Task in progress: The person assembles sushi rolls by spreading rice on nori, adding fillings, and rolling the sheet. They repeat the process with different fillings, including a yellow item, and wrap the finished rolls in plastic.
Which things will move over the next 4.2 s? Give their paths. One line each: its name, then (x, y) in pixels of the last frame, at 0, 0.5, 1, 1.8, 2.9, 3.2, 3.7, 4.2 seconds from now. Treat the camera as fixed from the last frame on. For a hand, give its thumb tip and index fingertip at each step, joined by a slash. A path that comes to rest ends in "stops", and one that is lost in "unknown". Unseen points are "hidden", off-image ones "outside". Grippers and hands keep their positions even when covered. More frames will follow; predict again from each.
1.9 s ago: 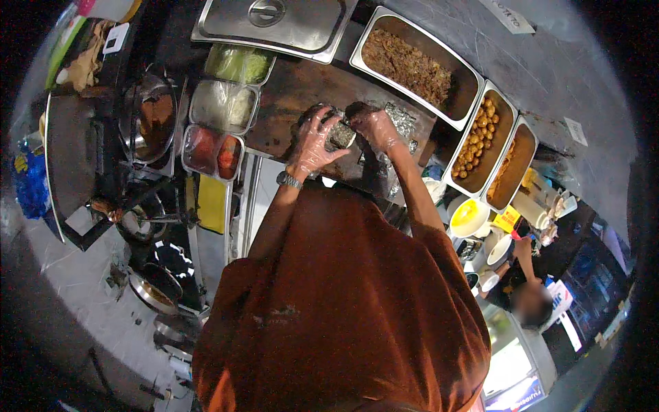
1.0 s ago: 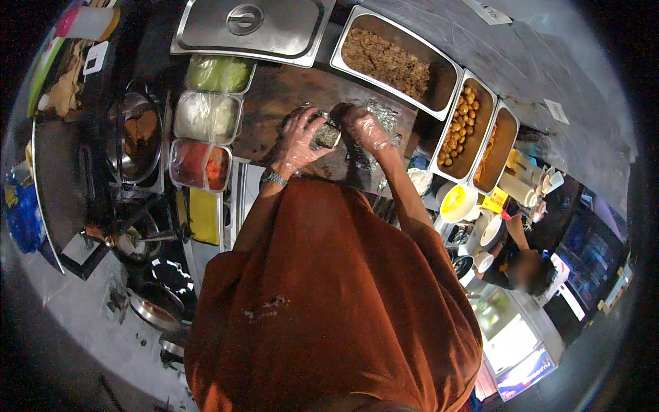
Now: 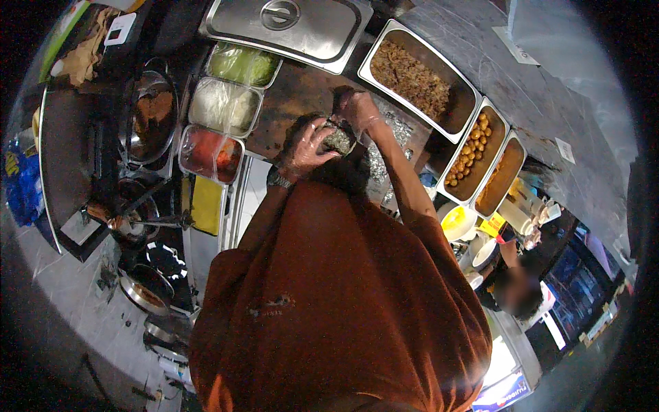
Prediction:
right hand: (340, 110)/(341, 107) (332, 119)/(345, 106) (345, 119)/(345, 106) (363, 140)/(356, 132) (363, 133)/(359, 125) (347, 128)/(346, 124) (361, 128)/(358, 122) (353, 128)/(352, 124)

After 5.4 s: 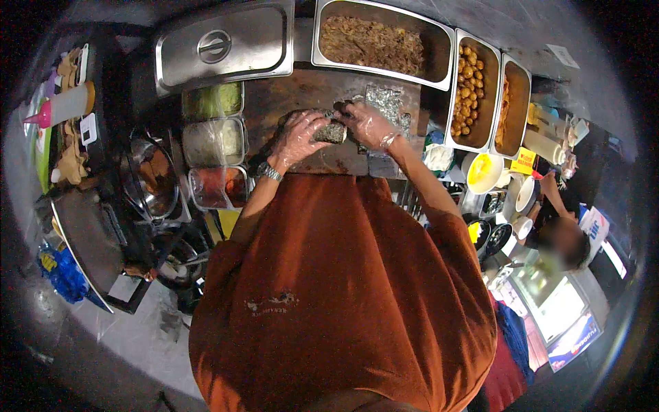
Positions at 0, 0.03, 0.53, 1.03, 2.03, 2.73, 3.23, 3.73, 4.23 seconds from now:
nori-wrapped rice roll: (329, 132) (330, 132) (324, 123) (330, 121) (333, 102) (316, 97) (308, 112) (314, 135) (382, 188)
left hand: (328, 143)/(327, 120) (328, 143)/(327, 120) (328, 136)/(327, 111) (317, 131)/(327, 109) (324, 116)/(332, 91) (317, 109)/(328, 72) (308, 122)/(322, 86) (310, 144)/(321, 124) (373, 192)/(381, 178)
right hand: (354, 126)/(340, 116) (354, 125)/(340, 116) (337, 140)/(332, 119) (337, 132)/(337, 113) (332, 110)/(339, 94) (322, 109)/(325, 89) (309, 126)/(315, 103) (317, 148)/(327, 133) (388, 204)/(397, 191)

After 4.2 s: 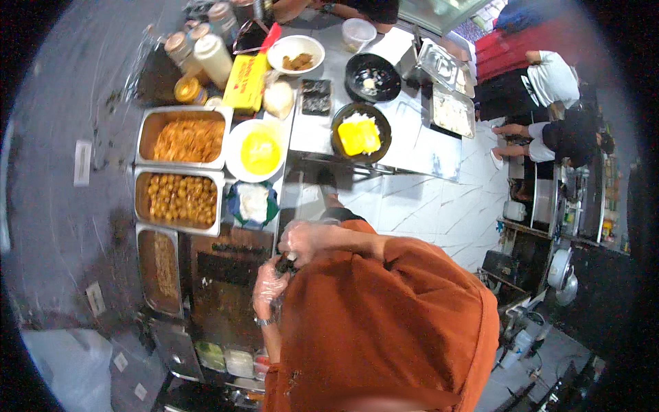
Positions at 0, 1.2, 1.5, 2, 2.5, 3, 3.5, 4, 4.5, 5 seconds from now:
nori-wrapped rice roll: (284, 265) (295, 118) (294, 108) (296, 110) (297, 110) (350, 115) (396, 136) (390, 139) (394, 139) (397, 137)
left hand: (287, 273)/(280, 258) (312, 122)/(303, 109) (304, 113)/(302, 102) (306, 114)/(302, 104) (305, 115)/(302, 107) (357, 115)/(363, 104) (395, 132)/(401, 126) (390, 144)/(398, 126) (391, 144)/(401, 129) (393, 138)/(401, 129)
right hand: (298, 264)/(289, 249) (411, 167)/(413, 179) (404, 151)/(406, 162) (403, 153)/(403, 159) (406, 155)/(407, 156) (405, 164)/(407, 162) stops

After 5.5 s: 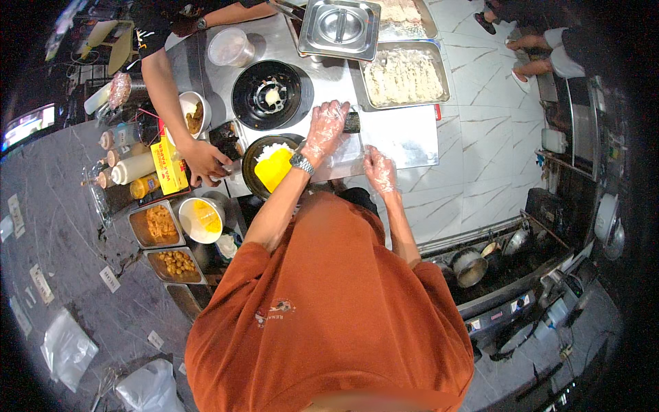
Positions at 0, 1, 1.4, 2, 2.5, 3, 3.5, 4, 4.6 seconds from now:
left hand: (343, 132)/(345, 105) (329, 176)/(312, 157) (249, 289)/(246, 289) (250, 285)/(246, 289) (257, 291)/(254, 288) (250, 277)/(250, 291) (246, 265)/(248, 284) (253, 280)/(254, 287) (262, 297)/(256, 310)
right hand: (367, 157)/(368, 147) (364, 134)/(369, 124) (240, 274)/(238, 267) (242, 286)/(241, 270) (246, 273)/(244, 264) (245, 270)/(247, 264) (245, 256)/(245, 250) (240, 261)/(240, 255) (242, 264)/(242, 255)

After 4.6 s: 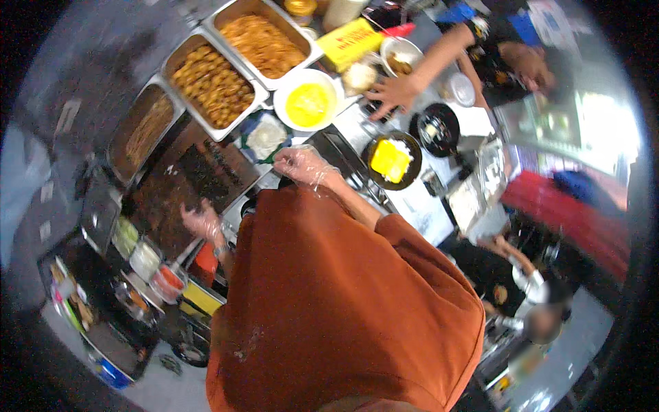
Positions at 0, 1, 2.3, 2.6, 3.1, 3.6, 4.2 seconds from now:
yellow plastic rice mold: (383, 158) (385, 149) (366, 152) (364, 152) (361, 149) (362, 150) hidden
yellow plastic mold lid: (397, 165) (408, 167) (424, 179) stops
left hand: (203, 203)/(183, 208) (385, 164)/(390, 146) (371, 157)/(372, 135) (370, 154)/(371, 133) (370, 143)/(368, 132) (366, 133)/(374, 139) (359, 136)/(367, 138)
right hand: (277, 168)/(279, 161) (392, 169)/(408, 161) (361, 161)/(367, 153) (363, 156)/(369, 156) (371, 156)/(370, 150) (372, 146)/(369, 137) (367, 149)/(378, 138)

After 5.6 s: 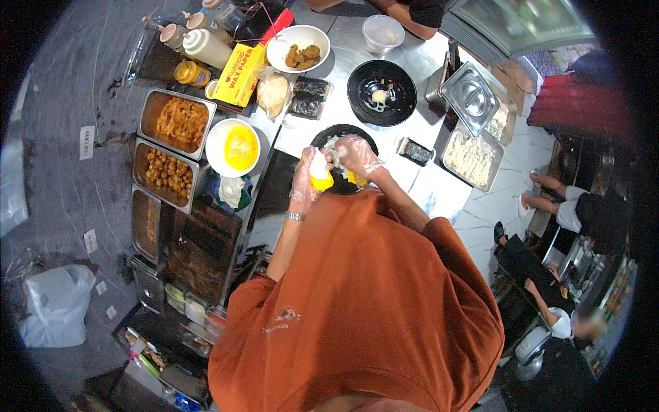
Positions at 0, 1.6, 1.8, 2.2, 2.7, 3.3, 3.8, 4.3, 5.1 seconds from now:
yellow plastic rice mold: (320, 172) hidden hidden (327, 176) (329, 174) (325, 168) (328, 165) (338, 163) (345, 152)
yellow plastic mold lid: (356, 177) (356, 177) (356, 177) (356, 177) (354, 175) (349, 175) (347, 170) (342, 169) (343, 157)
portion of white rice: (319, 166) hidden hidden hidden (328, 170) (326, 164) (329, 161) (338, 162) hidden
left hand: (313, 150)/(316, 149) (320, 137)/(350, 143) (319, 136)/(348, 141) (317, 136)/(339, 138) (326, 147)/(332, 149) (320, 143)/(329, 145) (323, 140)/(332, 143) (329, 139)/(341, 144) (337, 134)/(356, 137)
right hand: (338, 155)/(335, 147) (331, 165)/(326, 148) (331, 156)/(327, 143) (327, 154)/(326, 135) (358, 158)/(354, 141) (362, 156)/(363, 143) (362, 158)/(366, 139) (353, 165)/(352, 157) (340, 169)/(353, 141)

